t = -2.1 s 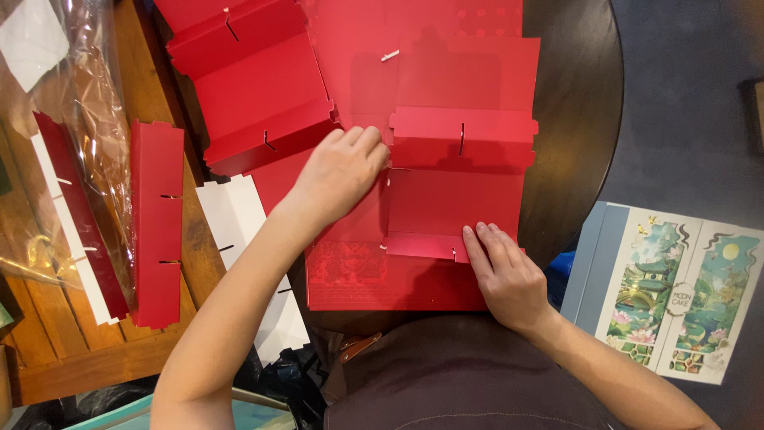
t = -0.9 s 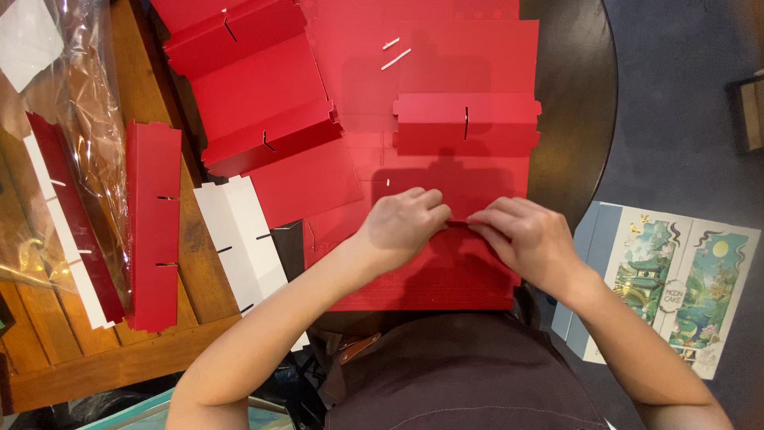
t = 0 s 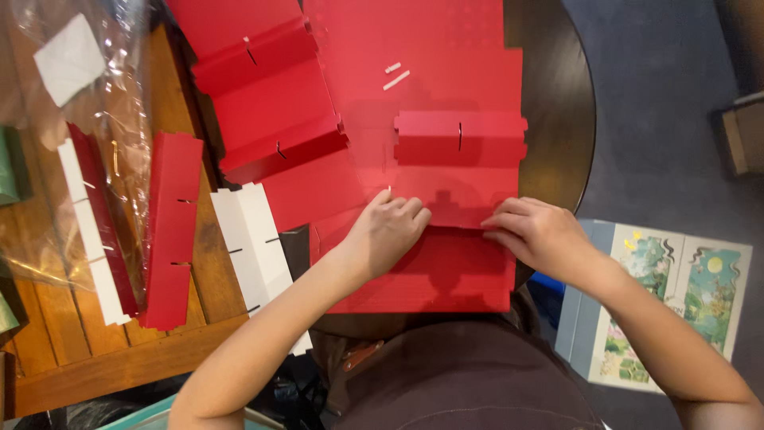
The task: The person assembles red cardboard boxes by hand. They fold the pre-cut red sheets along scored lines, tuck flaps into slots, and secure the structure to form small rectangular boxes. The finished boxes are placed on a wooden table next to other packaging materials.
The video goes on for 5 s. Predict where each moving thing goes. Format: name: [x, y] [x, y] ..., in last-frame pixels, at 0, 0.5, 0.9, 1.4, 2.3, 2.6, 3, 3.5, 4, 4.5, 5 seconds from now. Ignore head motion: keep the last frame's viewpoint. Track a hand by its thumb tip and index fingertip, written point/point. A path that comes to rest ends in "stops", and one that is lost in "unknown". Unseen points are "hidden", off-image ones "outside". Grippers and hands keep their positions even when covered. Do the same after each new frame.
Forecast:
red slotted cardboard base sheet: [457, 185] [450, 176] [446, 186] [450, 198] [438, 198] [439, 201] [428, 199] [426, 203] [453, 201] [425, 188] [419, 191]
red notched divider strip: [172, 231] [172, 231] [172, 231] [172, 231] [163, 219] [160, 199] [444, 202] [459, 199] [445, 186] [458, 190] [442, 199]
left hand: [399, 231]/[410, 226] [424, 232]/[423, 228] [419, 230]/[420, 224] [416, 223]/[419, 217] [188, 235]/[143, 221] [177, 238]/[153, 224] [431, 241]/[435, 167] [442, 239]/[448, 167] [437, 202]/[423, 201] [443, 230]/[428, 202] [422, 249]/[417, 237]
right hand: [493, 239]/[491, 225] [469, 174]/[465, 87] [489, 155]/[485, 142] [480, 262]/[460, 207] [462, 236]/[458, 189] [458, 238]/[459, 183] [452, 239]/[462, 188] [455, 245]/[470, 198] [449, 241]/[456, 230] [451, 239]/[452, 234] [432, 244]/[435, 227]

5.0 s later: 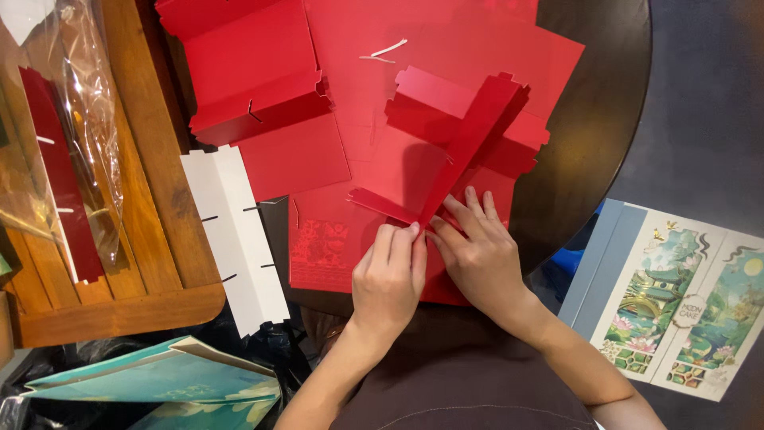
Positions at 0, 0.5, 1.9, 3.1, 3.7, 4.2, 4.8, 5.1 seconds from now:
red slotted cardboard base sheet: [424, 173] [423, 175] [418, 174] [462, 168] [472, 159] [468, 157] [465, 171] [436, 171]
red notched divider strip: [448, 185] [447, 197] [439, 194] [452, 151] [452, 148] [456, 147] [449, 153] [445, 172]
left hand: [418, 239]/[413, 226] [410, 243]/[408, 229] [426, 240]/[396, 235] [454, 151]/[440, 117] [454, 147]/[442, 142] [456, 146]/[445, 154] [461, 151]/[437, 171] [441, 221]/[412, 228]
right hand: [432, 232]/[437, 215] [433, 230]/[432, 219] [430, 263]/[431, 230] [480, 151]/[483, 126] [469, 143]/[469, 132] [472, 144]/[473, 132] [470, 145]/[472, 135] [480, 151]/[483, 122]

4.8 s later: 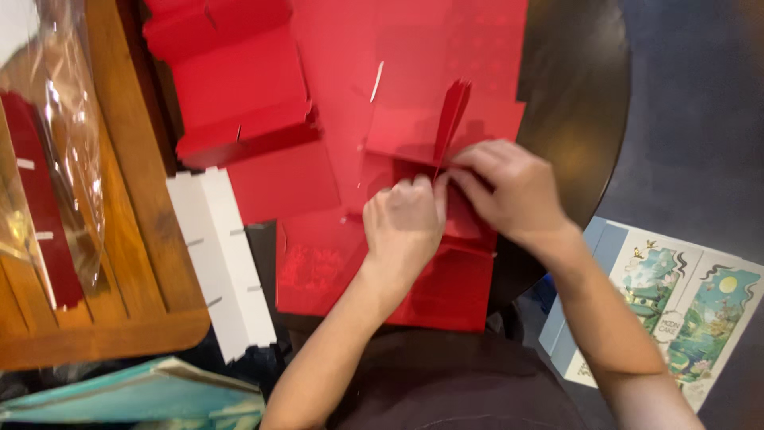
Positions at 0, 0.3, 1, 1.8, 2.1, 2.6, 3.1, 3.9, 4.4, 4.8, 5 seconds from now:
red slotted cardboard base sheet: [451, 197] [423, 200] [434, 209] [439, 210] [433, 217] [403, 251] [23, 129] outside stops
red notched divider strip: [436, 179] [430, 202] [444, 217] [445, 216] [444, 223] [413, 259] outside outside stops
red slotted cardboard base sheet: [239, 74] [239, 74] [239, 74] [239, 74] [239, 74] [239, 74] [239, 74] [255, 86] [339, 100] [451, 136] [446, 153]
red notched divider strip: [38, 201] [38, 201] [38, 201] [38, 201] [38, 201] [38, 201] [48, 200] [61, 199] [107, 303] [273, 238] [261, 203]
left hand: [447, 178]/[424, 196] [427, 249]/[399, 256] [400, 271]/[405, 272] [404, 275]/[405, 279] [409, 275]/[384, 278] [367, 298]/[371, 283] outside [128, 225]/[80, 221] [129, 358]/[81, 330] [269, 255]/[264, 241] [255, 222]/[254, 213]
right hand: [456, 172]/[457, 163] [465, 180]/[468, 151] [521, 181]/[477, 163] [496, 166]/[471, 150] [489, 200]/[481, 153] [599, 173]/[606, 148] [326, 160]/[305, 125] [333, 116]/[324, 70] [433, 137]/[431, 118] [520, 206]/[523, 167] [509, 219]/[514, 182]

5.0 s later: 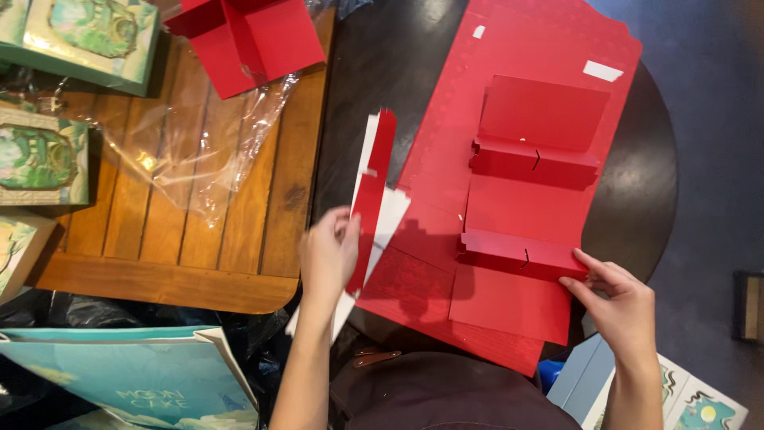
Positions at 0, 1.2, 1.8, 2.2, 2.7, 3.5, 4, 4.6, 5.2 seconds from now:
red slotted cardboard base sheet: [528, 210] [517, 225] [524, 245] [524, 245] [506, 223] [501, 228] [500, 226] [513, 238] [520, 245]
red notched divider strip: [370, 201] [507, 208] [529, 228] [567, 240] [502, 224] [502, 240] [495, 240] [514, 224] [517, 225]
left hand: [357, 216]/[351, 209] [473, 259]/[462, 271] [498, 214]/[501, 207] [541, 277]/[538, 218] [471, 252]/[456, 253] [464, 270]/[458, 272] [445, 275]/[448, 275] [530, 239]/[514, 191] [528, 221]/[511, 224]
right hand: [568, 279]/[578, 249] [478, 264]/[483, 248] [544, 274]/[532, 265] [572, 235]/[590, 230] [484, 281]/[501, 248] [494, 275]/[490, 258] [493, 278]/[486, 255] [485, 289]/[494, 267] [550, 240]/[569, 214]

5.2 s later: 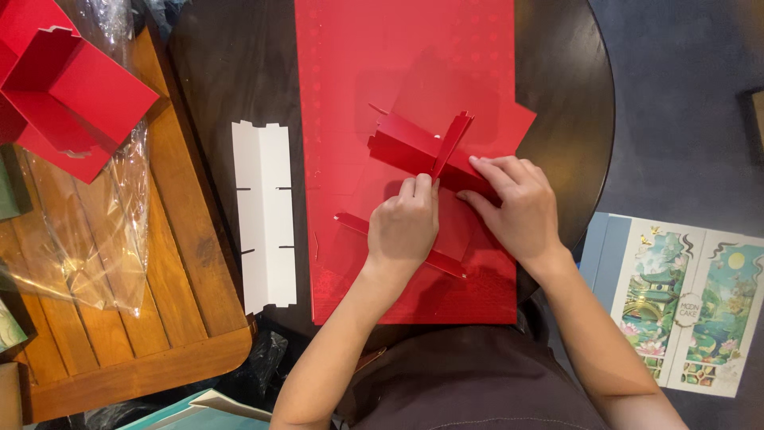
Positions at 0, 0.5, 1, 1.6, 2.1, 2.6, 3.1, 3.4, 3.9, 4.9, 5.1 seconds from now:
red slotted cardboard base sheet: [442, 209] [442, 207] [442, 209] [440, 217] [413, 210] [397, 216] [365, 217] [139, 296] [79, 307] stops
red notched divider strip: [430, 191] [431, 189] [431, 195] [429, 201] [416, 210] [395, 221] [368, 229] [113, 318] [55, 323] stops
red scored cardboard sheet: hidden hidden hidden hidden hidden hidden hidden [237, 240] [237, 240] [377, 148] [379, 145]
left hand: [436, 184]/[421, 194] [436, 183]/[424, 192] [436, 186]/[426, 184] [432, 194]/[422, 199] [393, 253]/[378, 241] [363, 288]/[364, 282] [330, 320]/[322, 306] [151, 392]/[137, 389] [112, 365]/[60, 378] [351, 183]/[325, 167] [354, 179]/[332, 166]
right hand: [467, 194]/[475, 161] [468, 197]/[451, 177] [456, 196]/[449, 178] [453, 198]/[445, 185] [461, 183]/[457, 163] [435, 167]/[419, 163] [424, 157]/[399, 141] [415, 150]/[403, 110] [383, 185]/[366, 158] [467, 154]/[454, 148] [467, 152]/[444, 150]

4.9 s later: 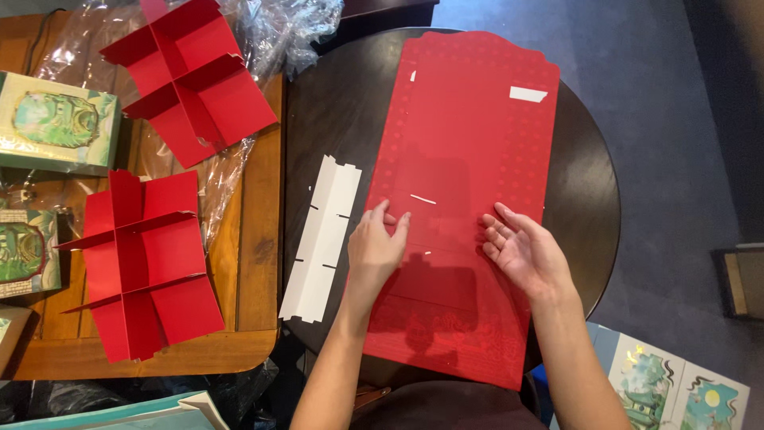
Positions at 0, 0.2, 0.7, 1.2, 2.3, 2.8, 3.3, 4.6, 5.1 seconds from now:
red scored cardboard sheet: [451, 185] [452, 184] [452, 182] [461, 183] [504, 169] [491, 189] [543, 201] [452, 227] [449, 224]
thin white paper scrap: [423, 199] [423, 199] [369, 165] stops
left hand: [407, 217]/[384, 202] [409, 216]/[389, 203] [399, 206]/[406, 161] [403, 221]/[386, 196] [493, 284]/[479, 236] [452, 266]/[441, 230] [475, 264]/[445, 206] [432, 299]/[432, 271] [431, 300]/[413, 266]
right hand: [510, 212]/[498, 207] [510, 211]/[488, 208] [486, 230]/[485, 209] [537, 229]/[536, 214] [528, 258]/[525, 254] [531, 258]/[558, 236] [573, 277]/[582, 254] [495, 305]/[504, 260] [496, 297]/[502, 257]

